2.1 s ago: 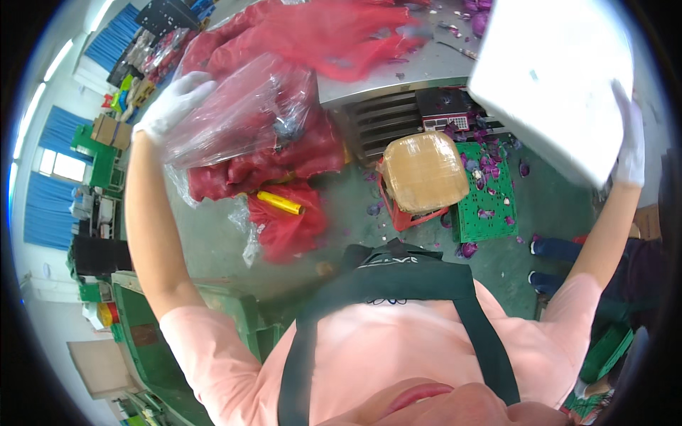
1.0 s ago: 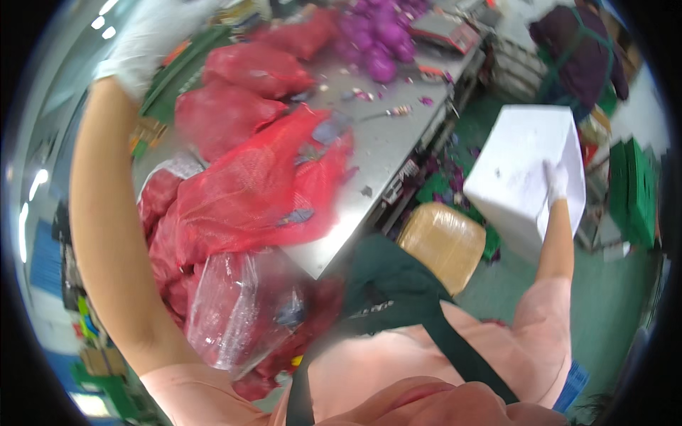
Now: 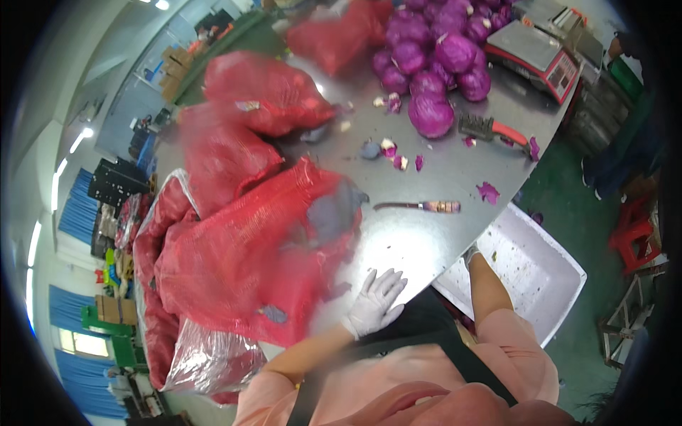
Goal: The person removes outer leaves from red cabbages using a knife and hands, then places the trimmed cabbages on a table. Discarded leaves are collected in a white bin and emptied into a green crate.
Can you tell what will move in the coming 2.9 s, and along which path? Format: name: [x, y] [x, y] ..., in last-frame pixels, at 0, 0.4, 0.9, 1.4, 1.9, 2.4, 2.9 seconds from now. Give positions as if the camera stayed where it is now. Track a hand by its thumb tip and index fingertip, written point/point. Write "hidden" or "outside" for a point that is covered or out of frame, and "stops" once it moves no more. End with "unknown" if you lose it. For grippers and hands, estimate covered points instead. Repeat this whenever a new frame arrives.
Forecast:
white foam bin: [517, 272] [518, 268] [515, 270] [466, 286] stops
curved knife: [420, 206] [420, 206] [420, 206] [418, 206] [426, 196] [234, 202] [276, 150]
red mesh sack: [261, 250] [261, 250] [261, 250] [261, 250] [258, 251] [253, 259] [244, 245]
left hand: [402, 302]/[406, 276] [399, 294]/[410, 269] [410, 298]/[414, 272] [383, 275]/[381, 250] [235, 270]/[233, 269] [170, 286]/[172, 289] [166, 288]/[167, 287]
right hand: [460, 239]/[475, 233] [467, 300]/[470, 289] [465, 280]/[472, 271] [450, 203]/[447, 185] [432, 193]/[436, 185] [249, 210]/[248, 197] [294, 153]/[300, 151]

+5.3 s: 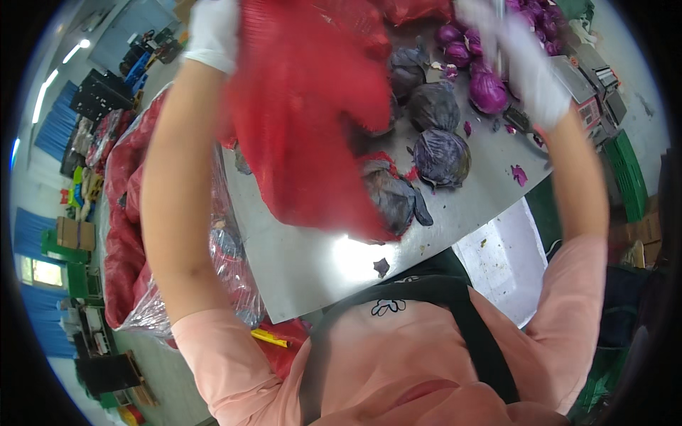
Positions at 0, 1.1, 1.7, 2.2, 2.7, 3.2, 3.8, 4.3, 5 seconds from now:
curved knife: [501, 37] hidden hidden [437, 112] [511, 193] [472, 114] [510, 189] [522, 151] [490, 191]
red mesh sack: [309, 117] [292, 160] [194, 257] [196, 346] hidden hidden hidden hidden hidden
red cabbage: [441, 158] [441, 158] [441, 158] [441, 158] [441, 158] [454, 147] [486, 181] [486, 187] [481, 185]
right hand: [465, 23]/[459, 17] [268, 113]/[258, 89] [251, 208]/[233, 201] [444, 145]/[438, 132] [505, 199]/[509, 190] [469, 135]/[465, 127] [493, 205]/[510, 184] [517, 172]/[519, 170] [495, 215]/[496, 211]

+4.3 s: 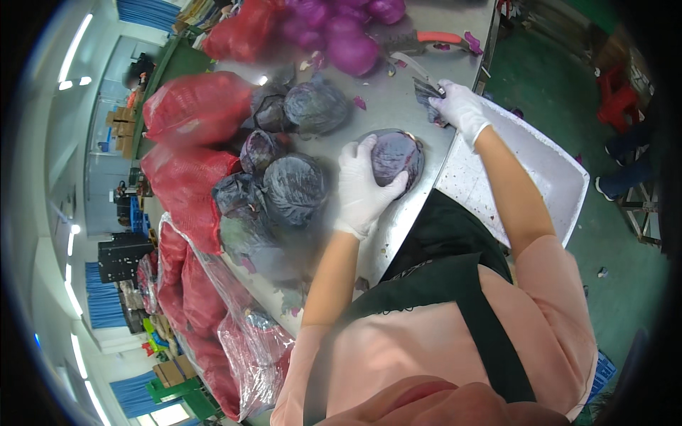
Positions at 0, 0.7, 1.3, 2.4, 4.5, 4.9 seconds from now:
curved knife: [422, 77] [414, 148] [411, 144] [391, 183] [394, 199] [371, 194]
red cabbage: [392, 160] [390, 160] [384, 187] [384, 201] [368, 214] [373, 200]
left hand: [401, 175]/[372, 138] [404, 174]/[365, 142] [398, 210]/[355, 168] [398, 223]/[359, 183] [380, 240]/[335, 200] [392, 215]/[351, 191]
right hand: [434, 102]/[437, 96] [436, 167]/[435, 161] [418, 167]/[405, 134] [414, 202]/[379, 162] [416, 205]/[395, 173] [402, 209]/[375, 175]

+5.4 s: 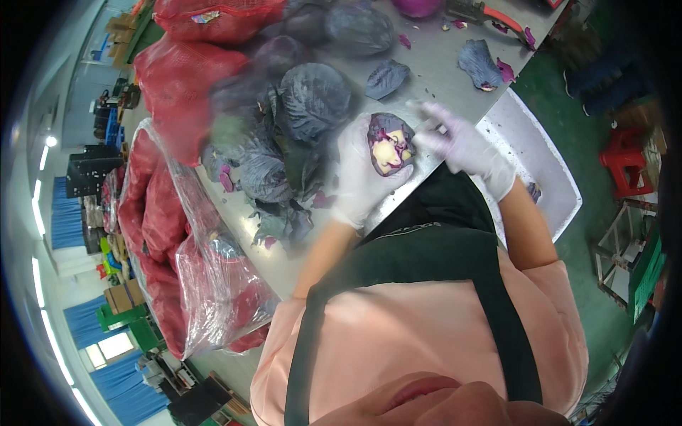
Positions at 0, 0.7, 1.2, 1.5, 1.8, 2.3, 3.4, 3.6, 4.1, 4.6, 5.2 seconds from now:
curved knife: [428, 119] [442, 122] [436, 101] [492, 83] [406, 135] [479, 89] [389, 116] [421, 95] [446, 121] [460, 116] [452, 130]
red cabbage: [389, 145] [417, 150] [420, 149] [390, 154] [402, 155] [398, 157] [386, 162] [379, 161] [432, 139] [446, 136] [437, 131]
left hand: [408, 169]/[375, 118] [424, 174]/[408, 115] [426, 176]/[412, 120] [397, 181]/[375, 128] [416, 182]/[382, 116] [409, 187]/[387, 128] [392, 201]/[390, 138] [387, 194]/[379, 137] [439, 174]/[426, 109] [453, 168]/[442, 108] [448, 160]/[426, 99]
right hand: [428, 135]/[419, 103] [434, 140]/[437, 128] [441, 130]/[437, 125] [485, 104]/[488, 92] [418, 156]/[413, 122] [481, 106]/[484, 100] [406, 132]/[404, 123] [430, 105]/[433, 96] [439, 145]/[455, 113] [460, 146]/[460, 121] [457, 154]/[459, 107]

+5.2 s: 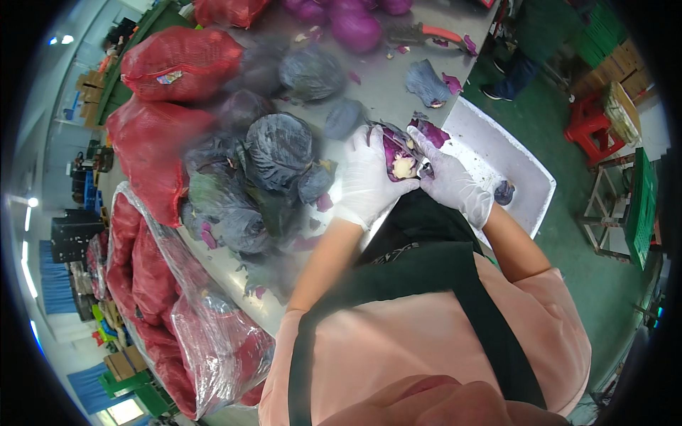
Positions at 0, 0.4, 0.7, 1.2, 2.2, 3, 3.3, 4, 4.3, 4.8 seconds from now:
curved knife: [410, 152] [416, 123] [433, 111] [458, 93] [405, 113] [401, 135] [382, 165] [391, 169] [373, 160] [373, 155]
red cabbage: [396, 157] [396, 151] [408, 151] [355, 167] [358, 165] [379, 172] [382, 175] [361, 175] [365, 173] [360, 167]
left hand: [412, 180]/[380, 129] [412, 179]/[381, 128] [416, 177]/[389, 130] [376, 195]/[331, 143] [382, 189]/[339, 147] [395, 195]/[367, 148] [396, 199]/[379, 144] [379, 206]/[336, 148] [381, 195]/[343, 143] [381, 192]/[338, 141]
right hand: [420, 173]/[413, 129] [422, 158]/[407, 124] [415, 150]/[403, 122] [456, 121]/[461, 97] [414, 150]/[405, 119] [402, 157]/[404, 140] [398, 179]/[390, 148] [389, 177]/[387, 148] [389, 178]/[383, 141] [397, 167]/[373, 133]

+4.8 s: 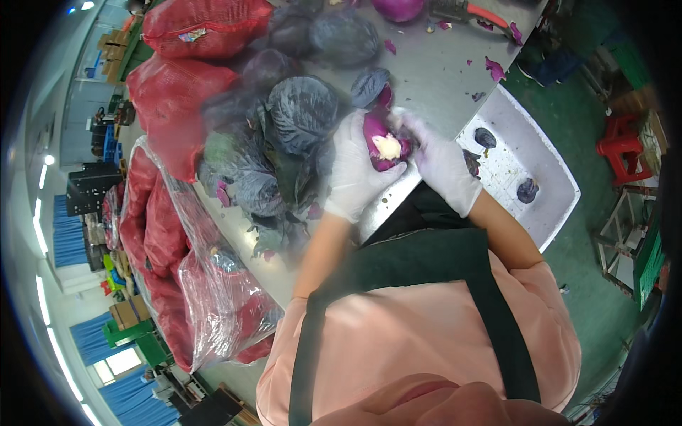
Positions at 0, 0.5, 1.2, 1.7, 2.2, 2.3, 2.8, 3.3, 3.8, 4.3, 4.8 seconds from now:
curved knife: [401, 131] [403, 126] [460, 108] [415, 113] [406, 129] [440, 140] [527, 71] [591, 17] hidden [425, 117] [411, 118]
red cabbage: [386, 141] [399, 149] [401, 160] [399, 156] [417, 176] [430, 172] [422, 178] [373, 157] [368, 154] [394, 136] [406, 123]
left hand: [404, 170]/[365, 111] [415, 175]/[383, 118] [398, 191]/[394, 145] [413, 182]/[379, 136] [423, 207]/[403, 144] [430, 206]/[415, 138] [422, 205]/[424, 147] [378, 162]/[356, 126] [369, 186]/[357, 123] [411, 150]/[364, 106] [424, 142]/[383, 99]
right hand: [424, 147]/[404, 108] [418, 142]/[415, 115] [443, 119]/[453, 95] [434, 126]/[433, 117] [416, 159]/[417, 140] [427, 153]/[434, 142] [465, 118]/[468, 115] [590, 47]/[591, 31] unknown

